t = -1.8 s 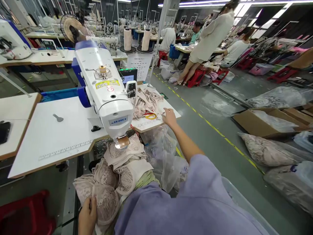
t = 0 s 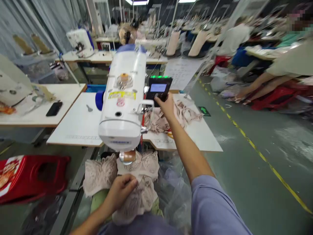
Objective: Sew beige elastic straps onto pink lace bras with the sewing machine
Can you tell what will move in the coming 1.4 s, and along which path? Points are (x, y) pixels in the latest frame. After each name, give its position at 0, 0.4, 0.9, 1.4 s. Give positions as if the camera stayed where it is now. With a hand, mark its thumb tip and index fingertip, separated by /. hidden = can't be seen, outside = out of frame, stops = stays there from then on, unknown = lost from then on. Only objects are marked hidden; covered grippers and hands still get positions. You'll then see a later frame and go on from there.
pink lace bra: (136, 198) (136, 188) (135, 177) (130, 180)
beige elastic strap: (151, 169) (139, 174) (147, 154) (142, 157)
left hand: (137, 180)/(134, 189) (135, 180)/(137, 183) (129, 164)/(133, 157) (125, 165)/(129, 154)
right hand: (158, 97)/(165, 94) (145, 173)/(136, 179) (151, 154)/(150, 155) (143, 150)/(144, 150)

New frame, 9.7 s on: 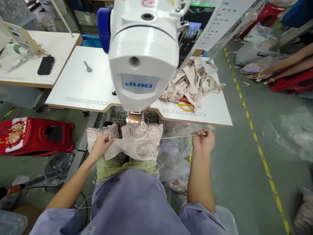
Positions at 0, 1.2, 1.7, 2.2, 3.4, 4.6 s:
pink lace bra: (135, 148) (134, 157) (127, 158) (131, 158) (134, 150) (137, 146)
beige elastic strap: (179, 136) (136, 145) (134, 147) (132, 148) (135, 139) (144, 140)
left hand: (114, 139)/(113, 139) (132, 152)/(130, 156) (128, 150)/(131, 151) (130, 150)/(131, 151) (130, 140)/(133, 140) (133, 139)/(130, 143)
right hand: (210, 124)/(211, 131) (135, 151)/(135, 153) (134, 156)/(132, 158) (133, 157)/(132, 161) (138, 139)/(135, 140) (137, 140)/(135, 141)

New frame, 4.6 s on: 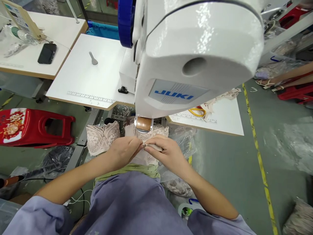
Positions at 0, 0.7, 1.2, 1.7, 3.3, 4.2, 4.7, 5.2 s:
pink lace bra: (145, 154) (144, 142) (141, 141) (151, 137) (149, 134) (115, 161) (128, 158) (130, 160)
beige elastic strap: (154, 148) (150, 125) (150, 124) hidden hidden (114, 136) (120, 136) (129, 138)
left hand: (141, 146)/(137, 149) (129, 131)/(141, 127) (124, 130)/(140, 127) (141, 131)/(143, 127) (133, 129)/(132, 125) (107, 141)/(107, 146) (121, 140)/(123, 144) (126, 143)/(128, 148)
right hand: (146, 148)/(144, 148) (147, 125)/(153, 134) (148, 131)/(148, 122) (153, 123)/(150, 123) unknown

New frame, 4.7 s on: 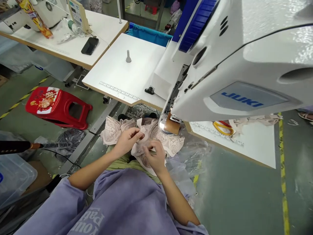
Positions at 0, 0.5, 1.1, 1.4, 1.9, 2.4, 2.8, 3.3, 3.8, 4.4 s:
pink lace bra: (145, 151) (149, 154) (163, 156) (160, 157) (152, 156) (153, 155) (151, 154) (152, 154) (160, 155) (172, 155)
beige elastic strap: (142, 129) (151, 133) (156, 139) (154, 136) (154, 134) (156, 132) (154, 132) (154, 131) (155, 132) (187, 131)
red and yellow scissors: (222, 127) (222, 127) (229, 118) (219, 132) (165, 154) (170, 161) (161, 154) (166, 157) (216, 122) (218, 128)
left hand: (143, 133)/(143, 138) (149, 137)/(149, 142) (155, 137)/(147, 143) (157, 136)/(151, 144) (154, 135)/(154, 142) (153, 135)/(149, 143) (153, 135)/(151, 143) (152, 132)/(149, 140) (151, 132)/(153, 133) (176, 136)/(169, 145)
right hand: (145, 145)/(145, 146) (151, 140)/(150, 136) (229, 124)/(225, 115) (218, 136)/(221, 132) (163, 162)/(167, 151) (168, 166)/(171, 156) (159, 162)/(162, 151) (167, 162)/(168, 154) (215, 129)/(216, 124) (184, 133)/(180, 136)

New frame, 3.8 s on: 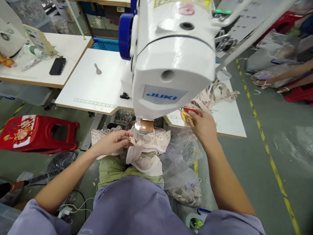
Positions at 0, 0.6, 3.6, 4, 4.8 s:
pink lace bra: (143, 159) (151, 156) (151, 148) (150, 156) (151, 164)
beige elastic strap: (134, 138) (159, 130) hidden (169, 153) (166, 173)
left hand: (129, 139)/(133, 139) (149, 138)/(147, 147) (139, 131)/(143, 131) (146, 159)/(145, 146) (142, 160)/(143, 156)
right hand: (187, 120)/(188, 115) (157, 133)/(156, 135) (162, 123)/(152, 127) (153, 161)/(151, 159) (146, 171)/(141, 172)

